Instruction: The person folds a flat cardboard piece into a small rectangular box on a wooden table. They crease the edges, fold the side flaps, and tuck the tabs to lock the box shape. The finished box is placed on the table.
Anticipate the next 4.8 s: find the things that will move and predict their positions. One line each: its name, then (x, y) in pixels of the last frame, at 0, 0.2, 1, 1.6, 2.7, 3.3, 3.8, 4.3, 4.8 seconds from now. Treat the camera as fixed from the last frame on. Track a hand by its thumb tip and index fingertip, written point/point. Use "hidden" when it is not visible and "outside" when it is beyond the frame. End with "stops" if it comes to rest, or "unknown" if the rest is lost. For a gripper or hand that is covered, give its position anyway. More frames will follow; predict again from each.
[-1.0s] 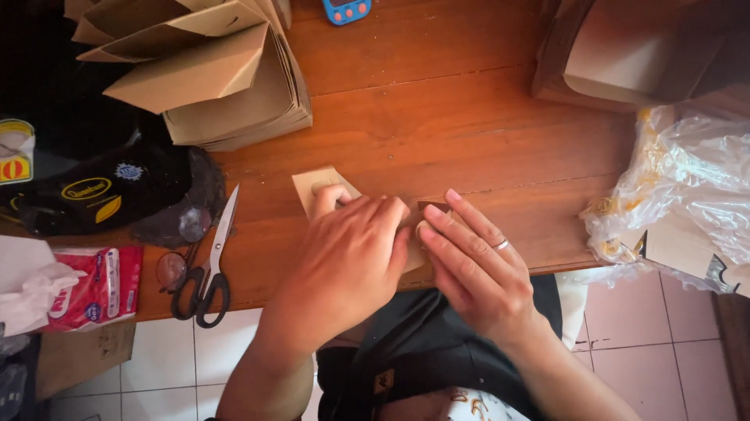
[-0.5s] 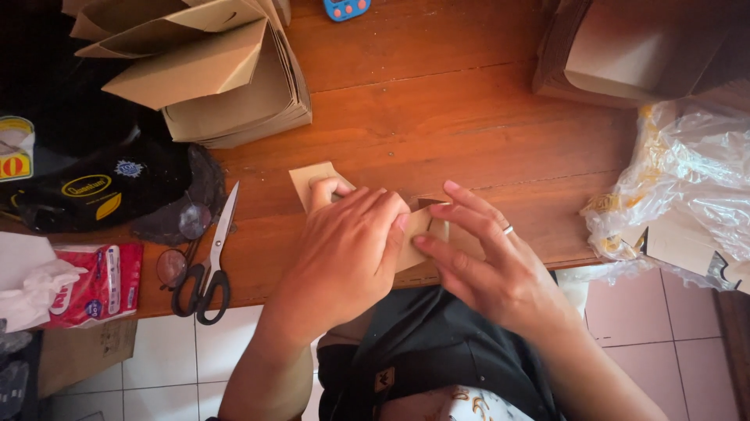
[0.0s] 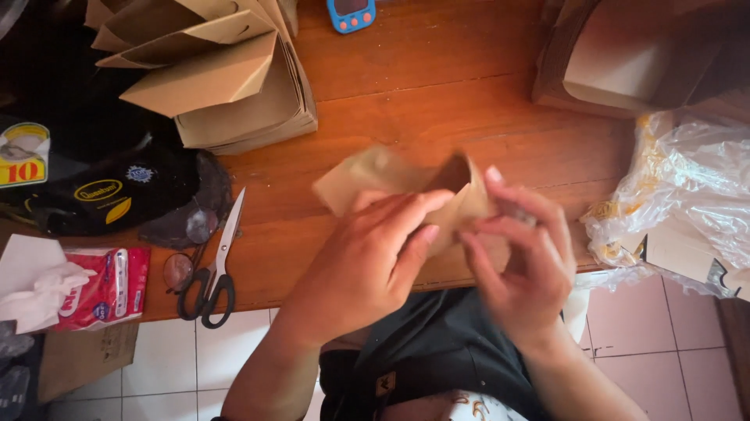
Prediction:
brown cardboard box: (422, 205) (431, 175) (466, 172) (471, 174) (464, 167) (466, 192) (433, 216) (440, 225) (436, 223)
left hand: (436, 229)/(451, 206) (466, 232)/(469, 196) (476, 235)/(470, 234) (500, 231)/(487, 244) (502, 212)/(498, 224) (477, 235)/(456, 250) (375, 206)/(380, 204) (372, 198)/(373, 160) (398, 208)/(399, 161)
right hand: (465, 230)/(476, 221) (497, 210)/(502, 200) (495, 233)/(507, 227) (498, 223)/(519, 227) (504, 217)/(514, 211) (505, 238)/(501, 230) (489, 175)/(486, 157) (485, 176)/(474, 150) (459, 191)/(442, 161)

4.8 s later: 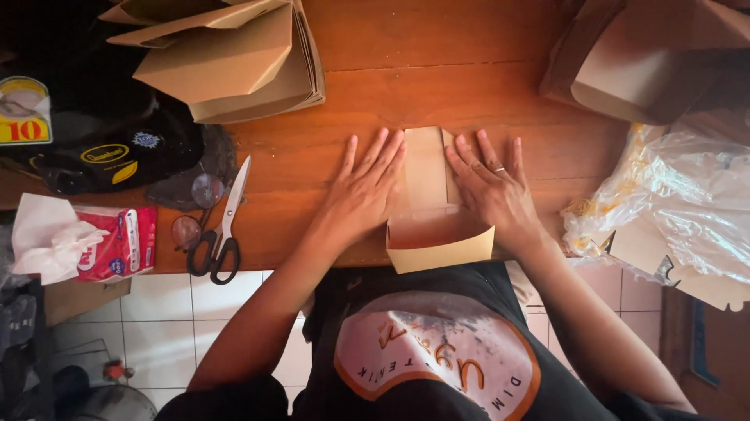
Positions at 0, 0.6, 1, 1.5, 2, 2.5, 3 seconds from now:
brown cardboard box: (434, 207) (433, 205) (431, 206) (429, 208) (448, 206) (439, 211) (483, 210)
left hand: (399, 189)/(405, 145) (396, 183)/(398, 144) (404, 174)/(405, 125) (406, 173)/(390, 138) (388, 184)/(412, 168) (396, 216)/(375, 221) (425, 195)/(413, 167)
right hand: (458, 178)/(447, 149) (458, 168)/(447, 140) (450, 161)/(437, 129) (475, 166)/(476, 137) (496, 183)/(488, 171) (469, 232)/(476, 225) (519, 209)/(534, 190)

